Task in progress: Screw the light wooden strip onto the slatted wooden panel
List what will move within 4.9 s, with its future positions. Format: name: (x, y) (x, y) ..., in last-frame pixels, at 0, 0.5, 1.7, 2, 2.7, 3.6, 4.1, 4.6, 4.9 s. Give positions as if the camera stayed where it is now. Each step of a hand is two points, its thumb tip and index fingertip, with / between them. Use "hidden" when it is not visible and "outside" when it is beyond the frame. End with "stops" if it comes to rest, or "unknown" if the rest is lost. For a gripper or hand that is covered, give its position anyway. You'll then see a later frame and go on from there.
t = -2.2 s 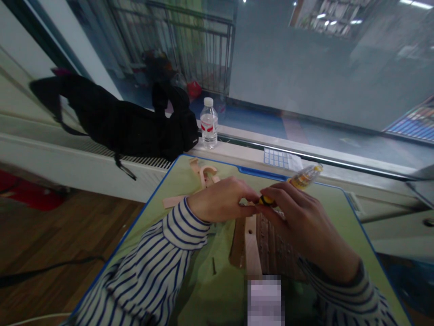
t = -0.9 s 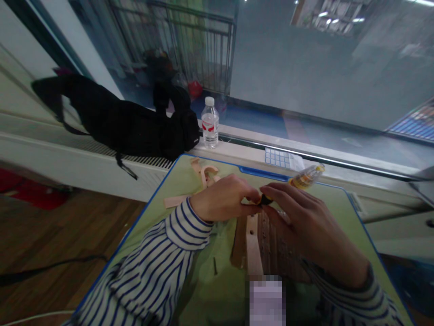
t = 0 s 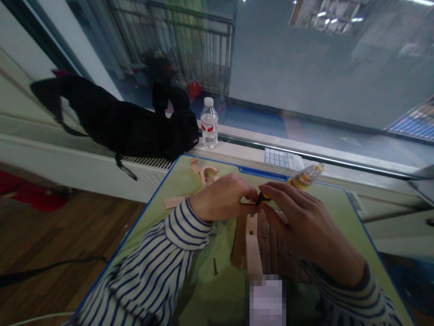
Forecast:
left hand: (261, 209)/(258, 208) (260, 208)/(258, 211) (261, 210)/(256, 210) (262, 210)/(256, 212) (261, 212)/(259, 211) (253, 195)/(259, 190) (259, 197)/(261, 200) stops
right hand: (266, 209)/(259, 192) (264, 208)/(263, 198) (261, 210)/(259, 197) stops

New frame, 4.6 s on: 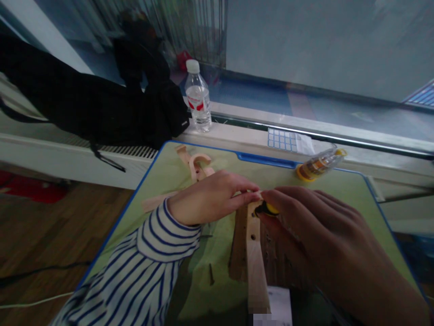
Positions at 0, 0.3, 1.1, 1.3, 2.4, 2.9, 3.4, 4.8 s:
left hand: (261, 197)/(264, 197) (261, 197)/(264, 197) (263, 198)/(265, 201) (263, 197)/(265, 200) (262, 198)/(263, 198) (260, 196)/(262, 189) (259, 197)/(261, 199) (272, 222)/(263, 215)

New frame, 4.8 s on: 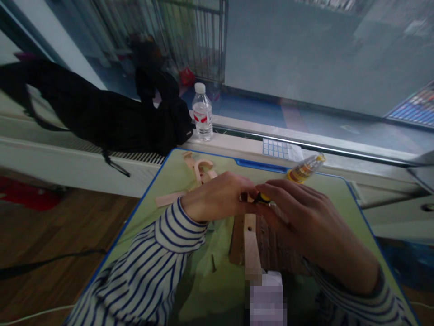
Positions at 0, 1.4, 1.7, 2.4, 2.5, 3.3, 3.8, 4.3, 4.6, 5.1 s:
left hand: (264, 211)/(257, 208) (259, 207)/(262, 208) (261, 207)/(263, 206) (261, 207)/(262, 209) (260, 207)/(263, 209) (262, 208)/(257, 207) (261, 208)/(253, 206) (255, 209)/(253, 204) (256, 205)/(254, 203) (258, 204)/(255, 204)
right hand: (264, 209)/(256, 195) (266, 207)/(261, 197) (264, 207)/(262, 198) (261, 207)/(256, 197) (261, 206)/(256, 197) (261, 207)/(248, 193) (262, 206)/(252, 198) (259, 204)/(248, 196) (259, 200)/(252, 192) (262, 199)/(254, 192)

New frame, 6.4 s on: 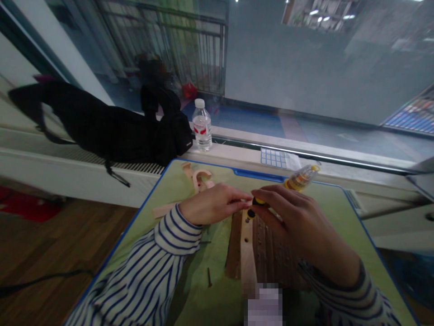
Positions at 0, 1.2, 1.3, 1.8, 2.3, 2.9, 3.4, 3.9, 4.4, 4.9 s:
left hand: (251, 206)/(254, 210) (248, 205)/(249, 210) (248, 205)/(249, 210) (248, 205)/(250, 207) (250, 220)/(251, 217) (256, 217)/(255, 212) stops

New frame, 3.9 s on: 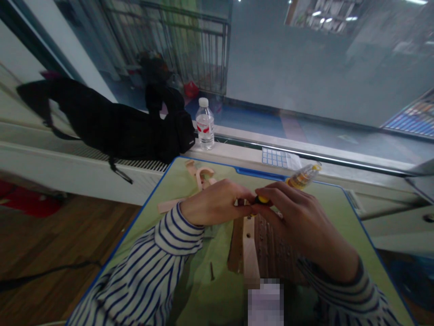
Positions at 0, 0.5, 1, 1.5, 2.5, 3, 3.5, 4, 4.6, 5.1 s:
right hand: (257, 209)/(255, 199) (260, 212)/(252, 192) (258, 210)/(256, 202) (260, 213)/(250, 198) (260, 213)/(250, 201) (258, 211)/(253, 202) (261, 215)/(254, 196) (257, 214)/(254, 205) (258, 217)/(247, 203) (255, 216)/(252, 207)

